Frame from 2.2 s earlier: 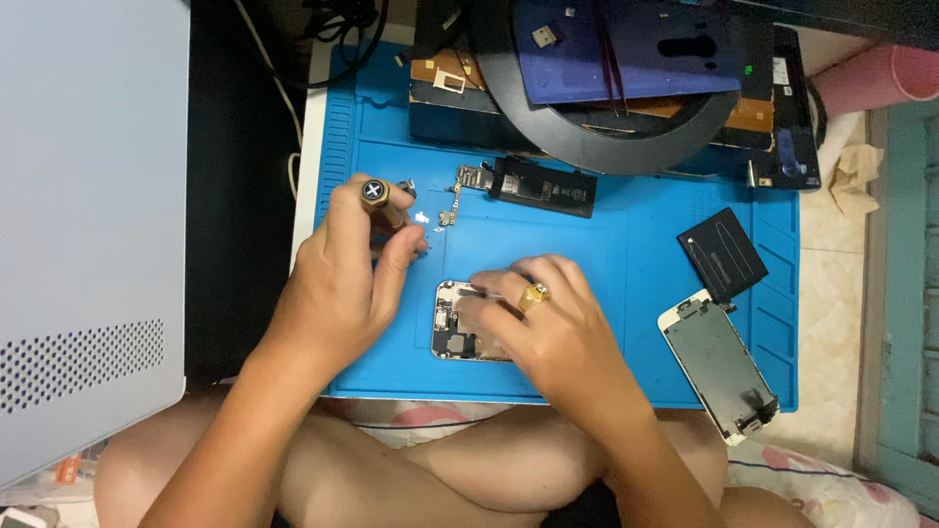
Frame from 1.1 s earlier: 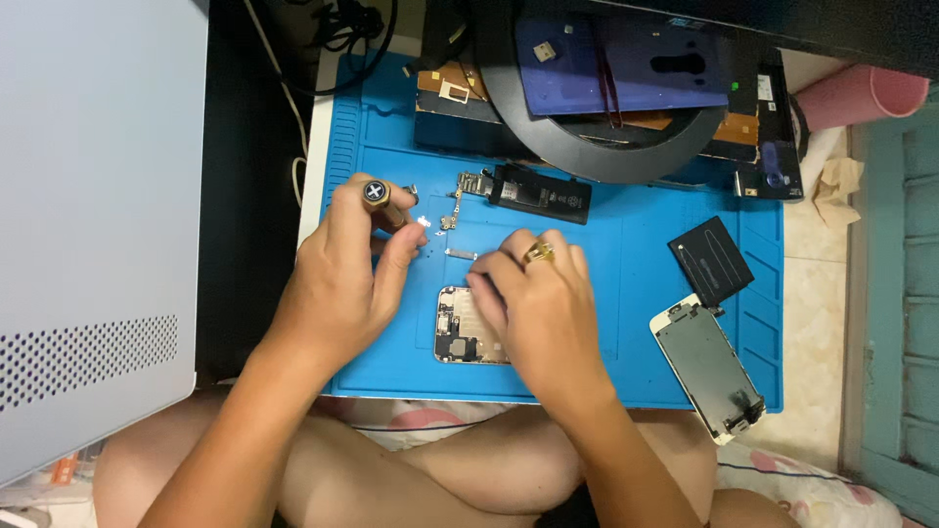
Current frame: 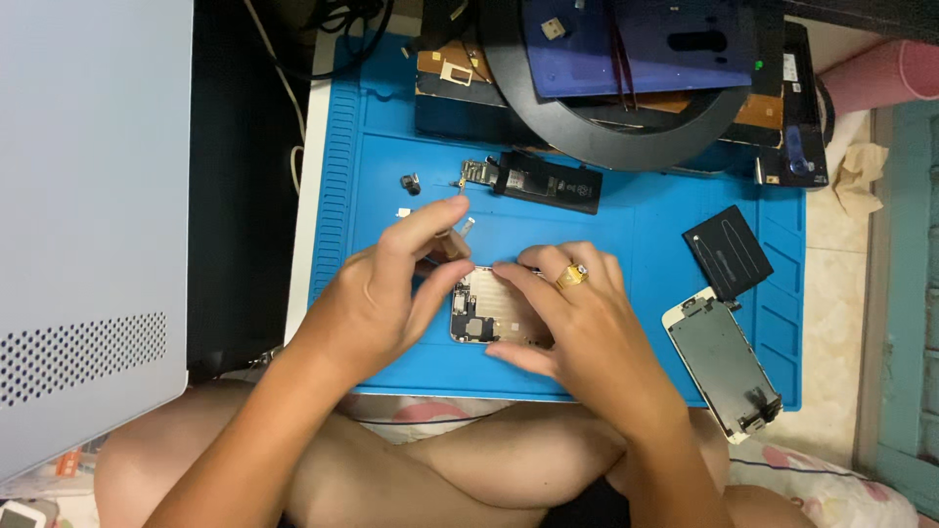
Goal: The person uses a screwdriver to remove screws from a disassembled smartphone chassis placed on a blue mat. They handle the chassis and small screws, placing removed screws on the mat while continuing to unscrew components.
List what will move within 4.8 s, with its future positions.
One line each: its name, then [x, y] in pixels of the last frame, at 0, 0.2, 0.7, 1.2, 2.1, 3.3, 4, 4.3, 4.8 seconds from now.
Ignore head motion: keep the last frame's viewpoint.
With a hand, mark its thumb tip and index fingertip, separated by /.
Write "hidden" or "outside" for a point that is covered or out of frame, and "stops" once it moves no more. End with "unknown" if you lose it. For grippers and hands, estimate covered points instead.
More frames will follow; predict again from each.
brown precision screwdriver: [452, 242] [456, 241] [458, 241] [464, 247] [477, 258] [379, 207] [464, 250] [472, 258] [472, 262]
left hand: [461, 274]/[451, 206] [461, 270]/[452, 204] [465, 269]/[456, 205] [479, 276]/[511, 246] [480, 271]/[503, 225] [407, 228]/[390, 197] [470, 283]/[467, 211] [475, 279]/[481, 220] [462, 278]/[497, 242]

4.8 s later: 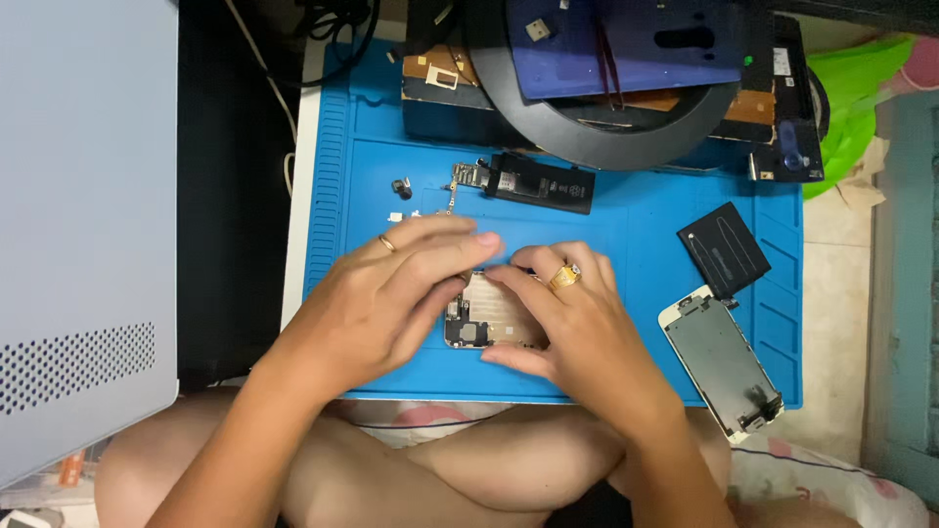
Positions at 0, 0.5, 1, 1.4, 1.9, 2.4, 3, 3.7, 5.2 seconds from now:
brown precision screwdriver: [464, 263] [463, 268] [451, 254] [387, 214] [349, 213] [427, 241] [441, 243] [451, 251] hidden
left hand: [454, 279]/[487, 243] [454, 281]/[483, 232] [459, 279]/[453, 218] [408, 239]/[389, 197] [380, 225]/[353, 200] [435, 265]/[421, 220] [450, 271]/[436, 208] [456, 274]/[453, 222] [464, 283]/[482, 240]

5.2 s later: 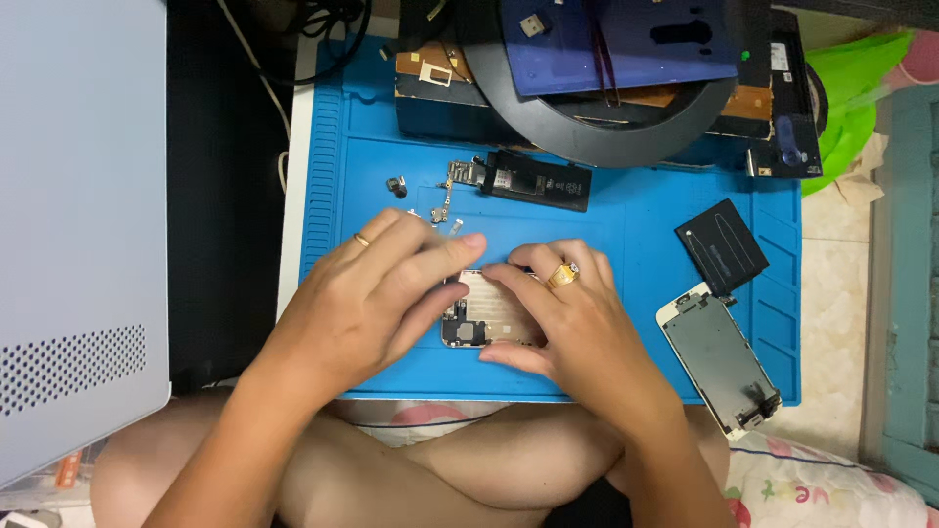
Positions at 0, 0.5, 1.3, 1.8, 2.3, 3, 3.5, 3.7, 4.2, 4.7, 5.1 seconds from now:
brown precision screwdriver: hidden [447, 258] [370, 202] [392, 197] [466, 199] [482, 225] [452, 259] [451, 265] [450, 263] [457, 267] hidden
open smartphone chassis: [516, 309] [516, 309] [522, 312] [530, 312] [550, 327] [556, 311] [542, 307] stops
left hand: [458, 285]/[476, 241] [451, 286]/[455, 220] [389, 228]/[374, 187] [407, 215]/[395, 174] [480, 210]/[477, 172] [484, 255]/[479, 216] [469, 284]/[446, 229] [468, 288]/[444, 238] [467, 285]/[442, 234] [472, 291]/[445, 238] [482, 305]/[505, 276]
right hand: [478, 359]/[488, 274] [477, 361]/[486, 273] [462, 355]/[454, 296] [473, 306]/[488, 305] [476, 262]/[484, 267] [534, 354]/[548, 271] [544, 353]/[546, 288] [545, 358]/[546, 297] [548, 358]/[548, 311] [548, 361]/[559, 323] [546, 361]/[560, 325]

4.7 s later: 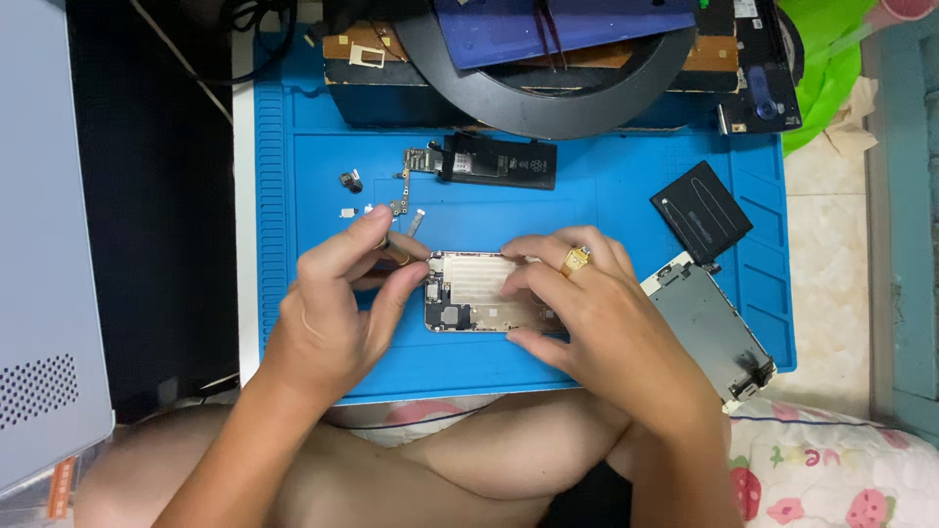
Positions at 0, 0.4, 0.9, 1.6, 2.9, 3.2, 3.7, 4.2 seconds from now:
brown precision screwdriver: [396, 251] hidden hidden [430, 264] [337, 236] [412, 264] hidden hidden
left hand: [419, 275]/[375, 221] [424, 288]/[436, 255] [440, 285]/[436, 245] [435, 283]/[438, 231] [368, 256]/[337, 206] [427, 295]/[406, 225] [426, 299]/[446, 254] [439, 298]/[449, 256]

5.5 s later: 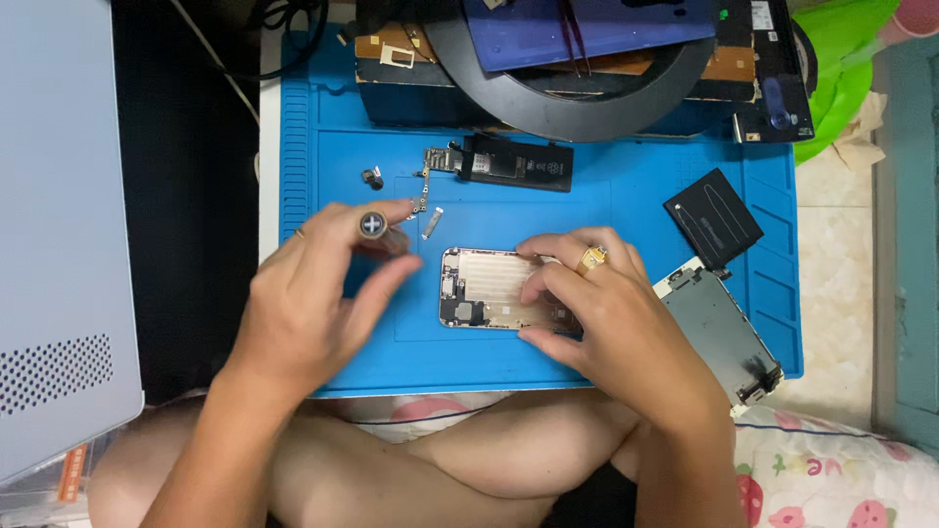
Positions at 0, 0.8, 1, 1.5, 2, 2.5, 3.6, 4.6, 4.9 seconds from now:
brown precision screwdriver: [386, 239] [334, 230] [342, 225] [349, 227] [352, 228] [354, 211] [387, 220] [387, 220] [366, 212]
left hand: [414, 258]/[406, 212] [367, 234]/[343, 217] [372, 238]/[351, 214] [373, 239]/[355, 214] [376, 238]/[359, 218] [371, 233]/[351, 184] [399, 250]/[383, 193] [402, 249]/[382, 199] [381, 235]/[363, 184]

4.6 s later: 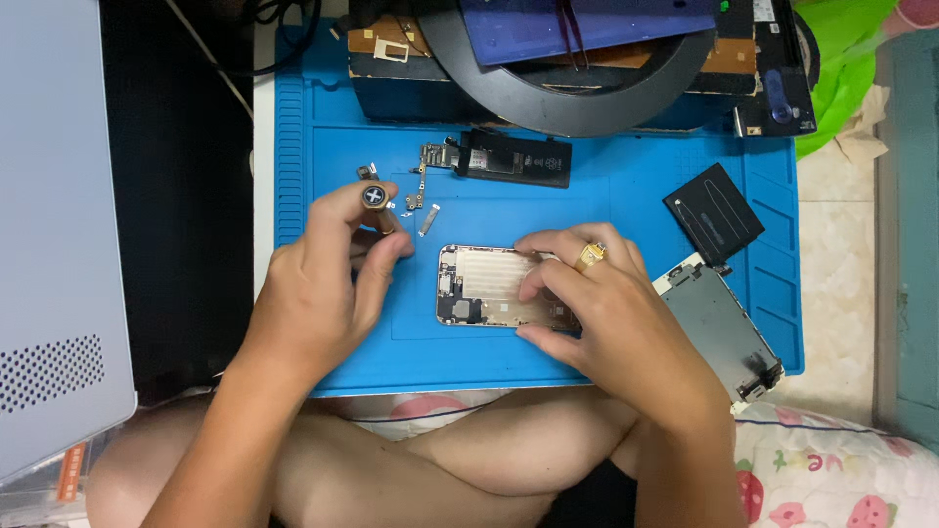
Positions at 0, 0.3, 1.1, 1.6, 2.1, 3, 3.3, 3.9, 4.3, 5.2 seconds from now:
brown precision screwdriver: [383, 217] [361, 209] [383, 215] [372, 211] [378, 218] [429, 252] [448, 264] [431, 256] [440, 254] [362, 230]
left hand: [398, 247]/[378, 195] [377, 232]/[359, 180] [395, 244]/[378, 190] [385, 238]/[364, 183] [391, 244]/[371, 194] [440, 277]/[458, 240] [439, 279]/[450, 239] [437, 275]/[428, 222] [443, 274]/[442, 219] [388, 246]/[369, 223]

